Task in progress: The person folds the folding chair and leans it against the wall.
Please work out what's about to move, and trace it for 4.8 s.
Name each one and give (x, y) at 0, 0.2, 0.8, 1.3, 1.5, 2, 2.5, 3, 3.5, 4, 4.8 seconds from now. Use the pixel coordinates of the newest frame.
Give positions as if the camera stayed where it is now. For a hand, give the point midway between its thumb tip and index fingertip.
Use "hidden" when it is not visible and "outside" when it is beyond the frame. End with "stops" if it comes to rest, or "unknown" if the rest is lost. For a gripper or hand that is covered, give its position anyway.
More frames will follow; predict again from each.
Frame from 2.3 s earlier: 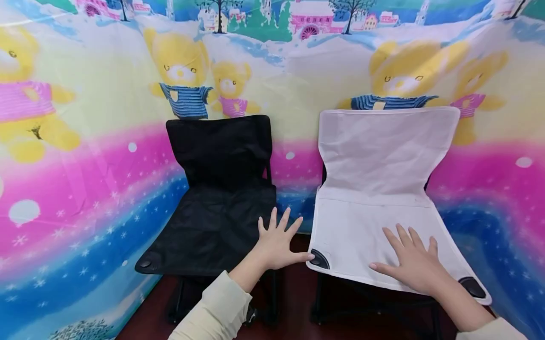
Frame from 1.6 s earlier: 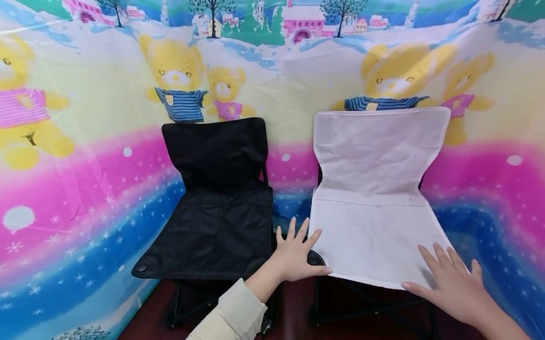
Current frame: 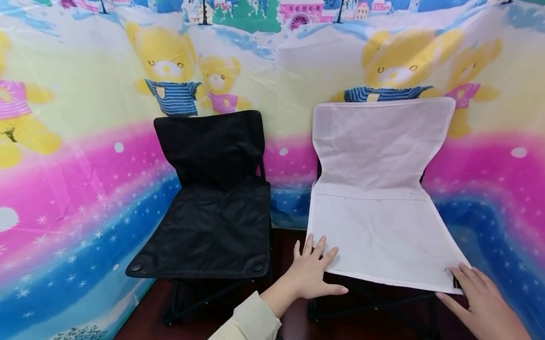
right hand: (447, 282) (450, 282) (466, 288) (473, 290) (475, 289) (477, 286) (476, 281) (474, 276) (471, 272) (465, 266) (441, 247)

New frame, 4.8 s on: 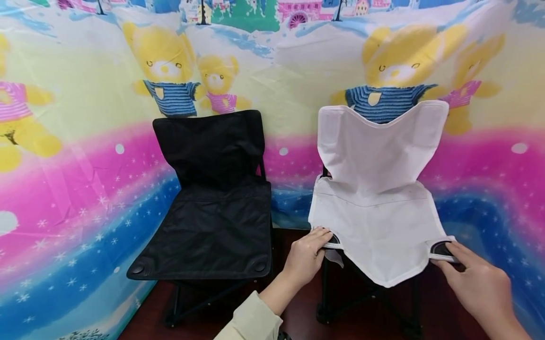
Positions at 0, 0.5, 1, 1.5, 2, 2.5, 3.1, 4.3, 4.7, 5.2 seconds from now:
left hand: (331, 241) (332, 239) (334, 234) (337, 230) (341, 227) (345, 225) (348, 221) (362, 216) stops
right hand: (443, 250) (439, 250) (431, 243) (429, 238) (420, 230) (420, 231) (413, 226) (394, 215) (393, 215) (390, 212)

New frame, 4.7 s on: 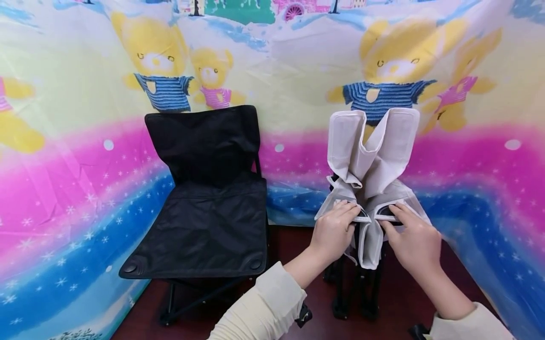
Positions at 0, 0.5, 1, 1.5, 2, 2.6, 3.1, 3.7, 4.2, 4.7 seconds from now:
left hand: (360, 215) (362, 214) (362, 211) (361, 209) (361, 208) (359, 209) (341, 215) (336, 249) (340, 267) (343, 270)
right hand: (390, 214) (387, 212) (383, 210) (382, 207) (382, 205) (386, 209) (398, 224) (387, 263) (378, 272) (378, 273)

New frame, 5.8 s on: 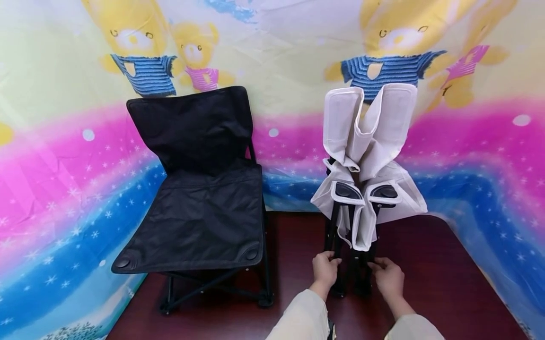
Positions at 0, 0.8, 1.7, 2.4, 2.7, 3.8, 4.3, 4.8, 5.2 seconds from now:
white folding chair: (362, 183) (358, 179) (354, 174) (353, 169) stops
left hand: (343, 257) (339, 249) (336, 242) (336, 235) (336, 233) (337, 229) (334, 234) (328, 233) (323, 236)
right hand: (377, 263) (374, 256) (367, 250) (368, 243) (368, 239) (366, 237) (366, 238) (360, 237) (354, 238)

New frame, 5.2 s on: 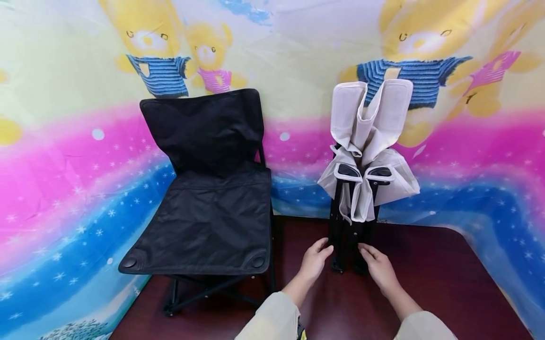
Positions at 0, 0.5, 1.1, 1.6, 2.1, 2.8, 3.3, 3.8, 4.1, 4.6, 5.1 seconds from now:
left hand: (333, 242) (327, 249) (310, 257) (281, 254) (249, 256) (212, 261) (189, 263) (170, 265) (162, 265) (147, 265) (141, 266)
right hand: (364, 246) (359, 248) (345, 247) (329, 249) (307, 257) (280, 267) (268, 273) (259, 275) stops

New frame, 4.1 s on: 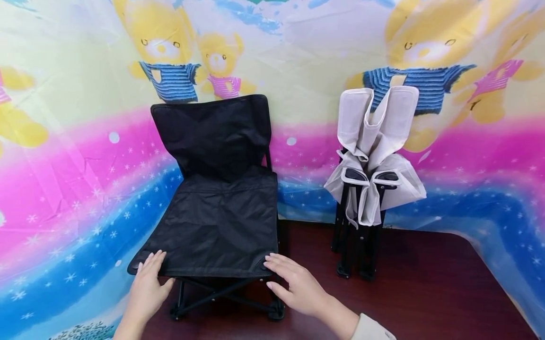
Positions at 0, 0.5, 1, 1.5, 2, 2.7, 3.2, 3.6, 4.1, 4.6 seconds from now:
left hand: (171, 266) (157, 266) (150, 267) (146, 268) (142, 267) (147, 265) (150, 264) (151, 263) (154, 260) (156, 257)
right hand: (267, 275) (267, 275) (267, 274) (269, 271) (269, 270) (275, 269) (276, 267) (276, 265) (276, 262) (276, 258)

